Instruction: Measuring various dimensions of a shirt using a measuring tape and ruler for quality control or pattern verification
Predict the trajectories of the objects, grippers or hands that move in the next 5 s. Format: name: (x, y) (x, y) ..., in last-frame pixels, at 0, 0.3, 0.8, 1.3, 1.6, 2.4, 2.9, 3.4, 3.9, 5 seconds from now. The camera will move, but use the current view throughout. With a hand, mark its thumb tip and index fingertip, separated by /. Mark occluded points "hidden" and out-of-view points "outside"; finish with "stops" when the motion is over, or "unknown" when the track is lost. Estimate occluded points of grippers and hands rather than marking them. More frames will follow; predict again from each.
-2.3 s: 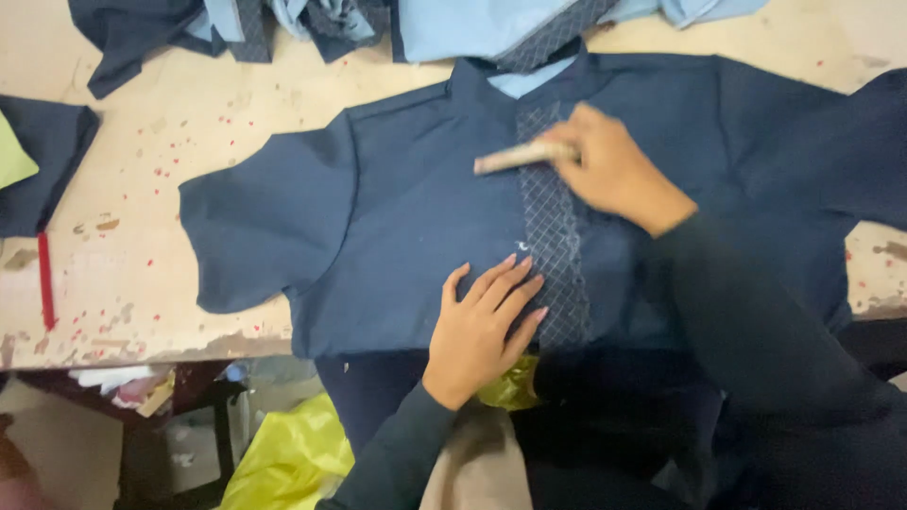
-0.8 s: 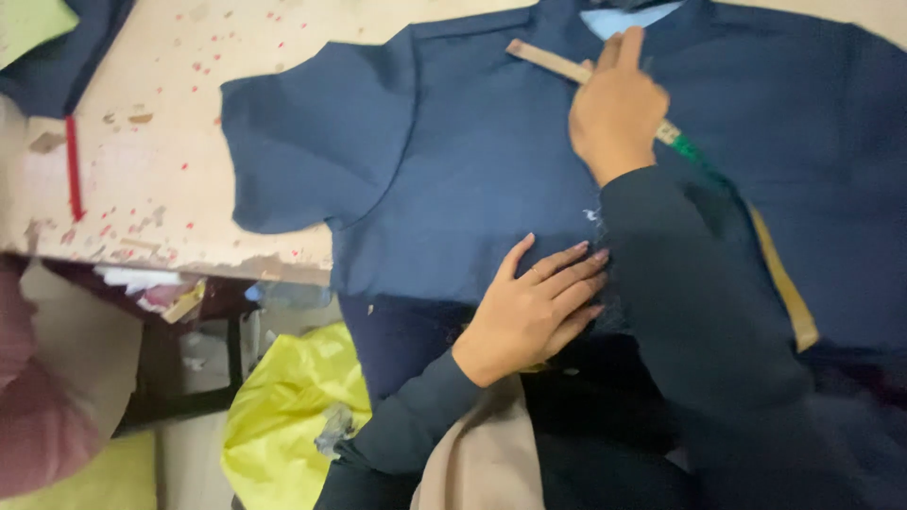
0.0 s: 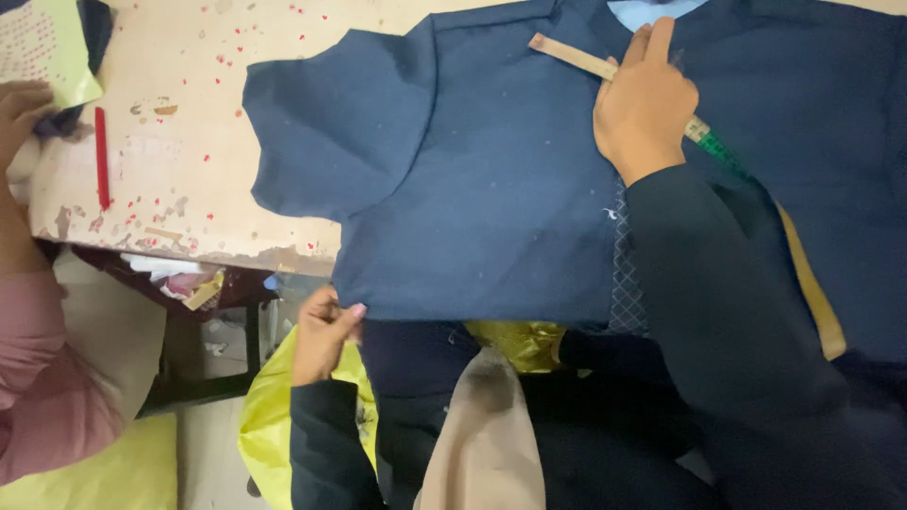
navy short-sleeved shirt with patterned placket: (595, 191) (597, 194) (602, 189) (601, 192) (601, 194) (599, 191) (601, 195) (600, 194) (603, 235) (638, 179)
multicolored measuring tape: (716, 149) (716, 147) (719, 147) (718, 146) (716, 146) (715, 147) (711, 151) (716, 149) (476, 137) (552, 211)
left hand: (367, 307)/(362, 306) (353, 295)/(349, 299) (355, 213)/(334, 230) (372, 210)/(308, 216) (385, 215)/(338, 203) (365, 202)/(329, 210) (357, 229)/(356, 210) (361, 220)/(352, 188) (359, 222)/(353, 191) (348, 220)/(349, 193)
right hand: (614, 60)/(651, 25) (614, 60)/(649, 24) (616, 61)/(653, 23) (616, 63)/(652, 24) (616, 63)/(652, 25) (614, 62)/(651, 24) (614, 70)/(651, 23) (618, 70)/(646, 26) (501, 96)/(473, 85) (422, 232)/(397, 219)

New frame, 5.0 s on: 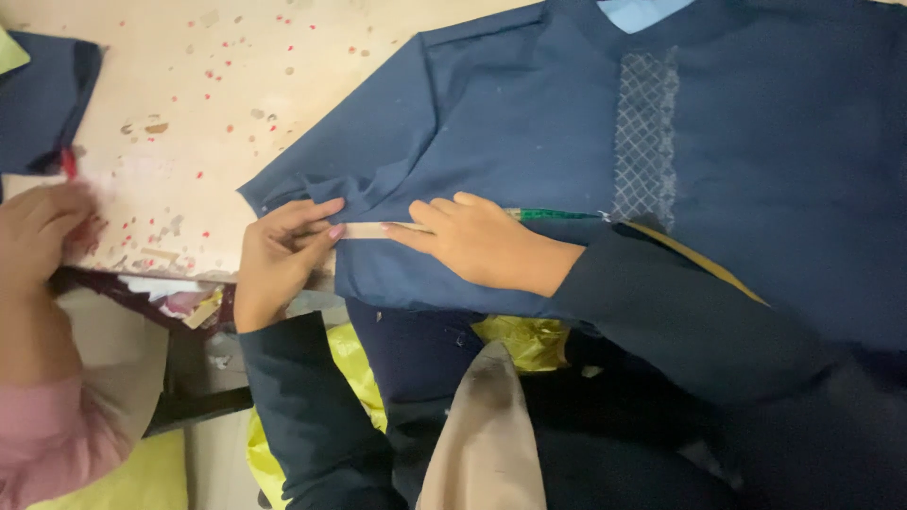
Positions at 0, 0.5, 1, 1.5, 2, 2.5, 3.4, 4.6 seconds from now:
navy short-sleeved shirt with patterned placket: (631, 177) (630, 156) (628, 184) (628, 184) (628, 185) stops
multicolored measuring tape: (546, 214) (548, 221) (538, 250) (531, 277) (552, 241) (555, 244) (547, 247) (711, 258)
left hand: (342, 232)/(341, 205) (345, 225)/(342, 199) (343, 226)/(340, 199) (340, 228)/(338, 200) (341, 226)/(339, 201) (343, 224)/(341, 197) (627, 307)/(612, 228) (647, 340)/(620, 247)
right hand: (417, 241)/(391, 229) (602, 241)/(561, 214) (626, 278)/(598, 276) (606, 272)/(594, 278) (670, 267)/(628, 247) (668, 268)/(639, 253) (663, 262)/(635, 251) outside

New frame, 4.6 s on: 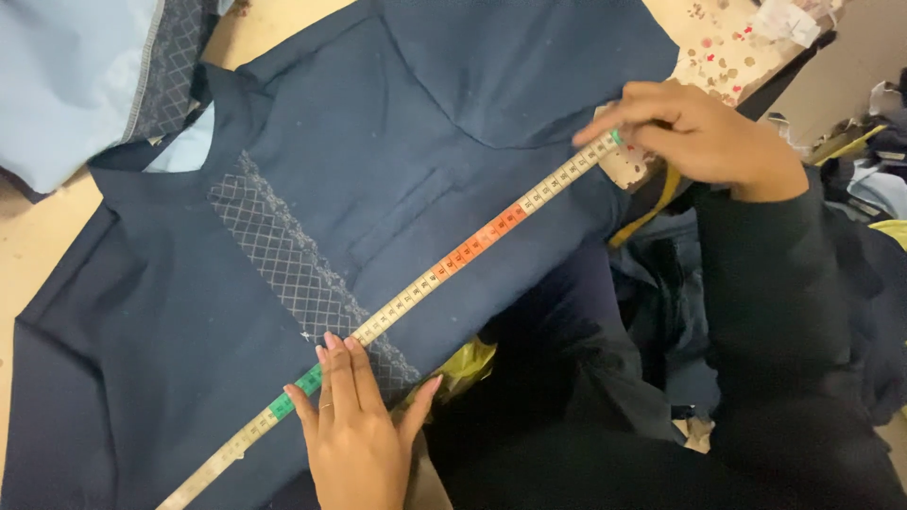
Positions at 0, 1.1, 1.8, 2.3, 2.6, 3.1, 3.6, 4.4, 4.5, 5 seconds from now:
navy short-sleeved shirt with patterned placket: (326, 283) (326, 283) (326, 283) (326, 283) (326, 283) (326, 283) (326, 283) (366, 258) (368, 261) (340, 292)
multicolored measuring tape: (418, 290) (414, 296) (413, 294) (412, 295) (411, 295) (399, 305) (453, 211) (200, 260) (138, 264) (111, 235)
left hand: (439, 382)/(347, 343) (436, 380)/(347, 343) (435, 380)/(348, 343) (436, 381)/(348, 343) (433, 381)/(348, 343) (411, 366)/(346, 348) (288, 418)/(263, 414) (37, 324)/(29, 320) (27, 320)/(28, 314) outside/(15, 319)
right hand: (622, 142)/(588, 141) (611, 147)/(585, 145) (605, 133)/(610, 121) (604, 135)/(615, 116) (603, 138)/(617, 118) (600, 136)/(619, 119) (675, 53)/(673, 43) (192, 231)/(228, 216) (106, 215)/(141, 214) (116, 193)/(116, 195)

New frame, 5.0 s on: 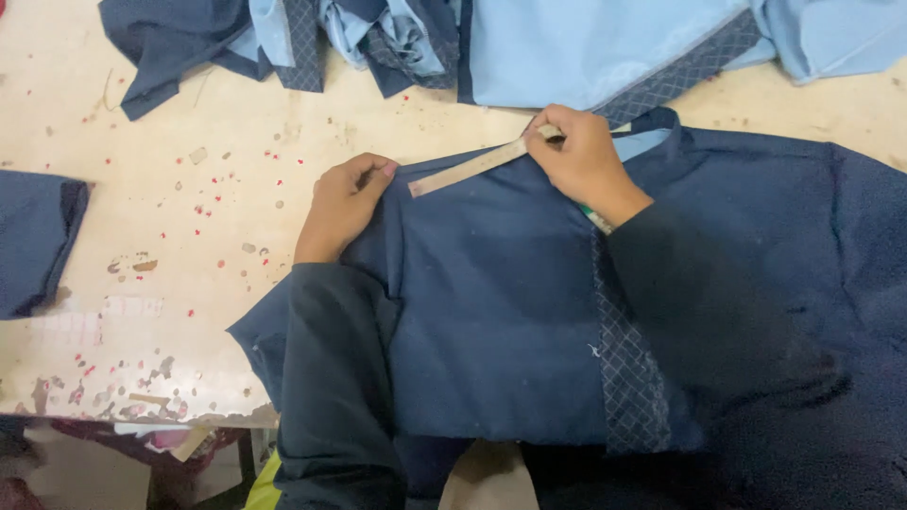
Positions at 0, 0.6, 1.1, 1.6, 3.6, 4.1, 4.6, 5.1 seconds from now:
navy short-sleeved shirt with patterned placket: (588, 312) (589, 312) (603, 314) (590, 319) (551, 313) (511, 310) (547, 317) (540, 310)
multicolored measuring tape: (496, 157) (481, 151) (572, 142) (641, 159) outside outside hidden hidden
left hand: (388, 161)/(396, 167) (408, 174)/(398, 172) (405, 168)/(401, 166) (411, 170)/(408, 163) (599, 251)/(608, 186) (545, 220)/(531, 190) (587, 157)/(570, 166) (576, 152)/(563, 161)
right hand: (531, 135)/(527, 135) (525, 130)/(519, 139) (641, 144)/(659, 147) (848, 145)/(847, 163) outside outside unknown

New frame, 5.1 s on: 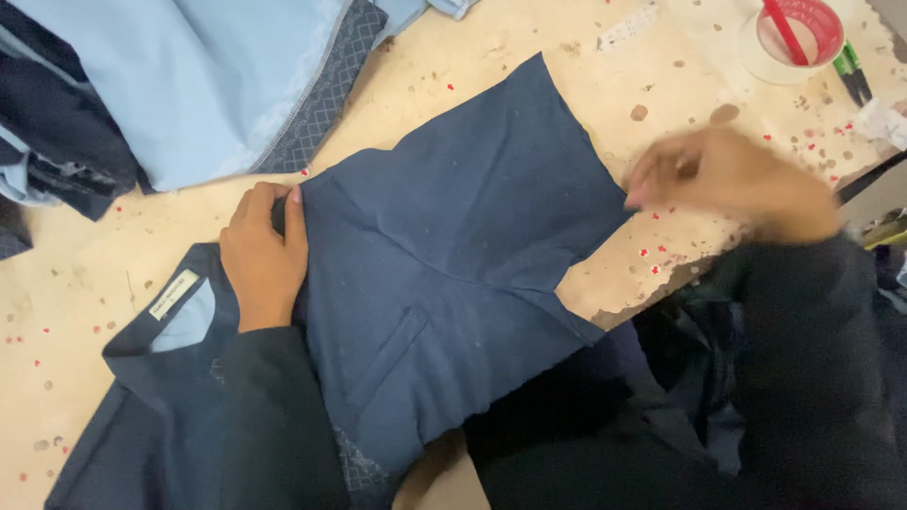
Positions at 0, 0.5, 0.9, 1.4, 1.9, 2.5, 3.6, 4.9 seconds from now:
navy short-sleeved shirt with patterned placket: (376, 333) (371, 341) (363, 345) (370, 361) (364, 359) (358, 361) (366, 339) (364, 348)
multicolored measuring tape: hidden hidden hidden hidden (319, 180) (332, 187) (471, 114) (459, 121)
left hand: (291, 191)/(291, 202) (290, 200)/(285, 212) (292, 187)/(286, 175) (321, 196)/(330, 212) (317, 196)/(325, 203) (310, 192)/(326, 200) (335, 188)/(328, 206) (329, 191)/(327, 206)
right hand: (643, 183)/(653, 185) (542, 118)/(528, 90) (527, 99)/(515, 60) (536, 100)/(524, 67) (314, 186)/(307, 176) (341, 185)/(320, 170) (545, 73)/(552, 65) (543, 73)/(533, 64)

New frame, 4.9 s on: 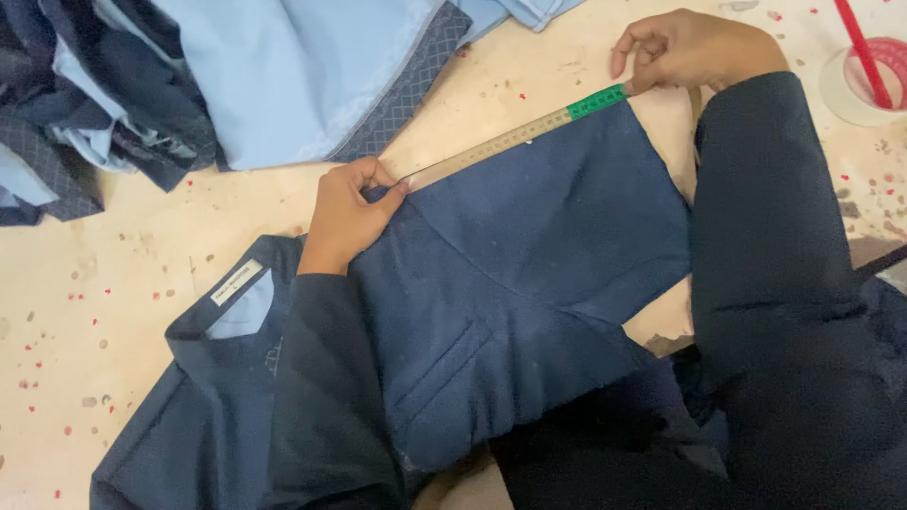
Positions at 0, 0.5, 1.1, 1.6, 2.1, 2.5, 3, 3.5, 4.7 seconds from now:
navy short-sleeved shirt with patterned placket: (418, 340) (420, 341) (418, 339) (418, 341) (420, 341) (418, 342) (419, 343) (421, 338) (413, 387)
multicolored measuring tape: (539, 127) (540, 126) (545, 120) (545, 115) (545, 121) (542, 121) (539, 123) (540, 121) (536, 210)
left hand: (404, 181)/(400, 196) (405, 180)/(400, 195) (405, 181)/(398, 196) (404, 180)/(398, 197) (404, 182)/(396, 197) (404, 185)/(397, 196) (406, 186)/(389, 177) (404, 184)/(390, 196) (384, 454)/(386, 353)
right hand: (625, 89)/(615, 80) (629, 89)/(624, 62) (625, 90)/(615, 84) (625, 80)/(622, 75) (625, 76)/(626, 66) (624, 76)/(624, 67) (614, 80)/(609, 67) (614, 81)/(612, 58) (540, 349)/(528, 294)

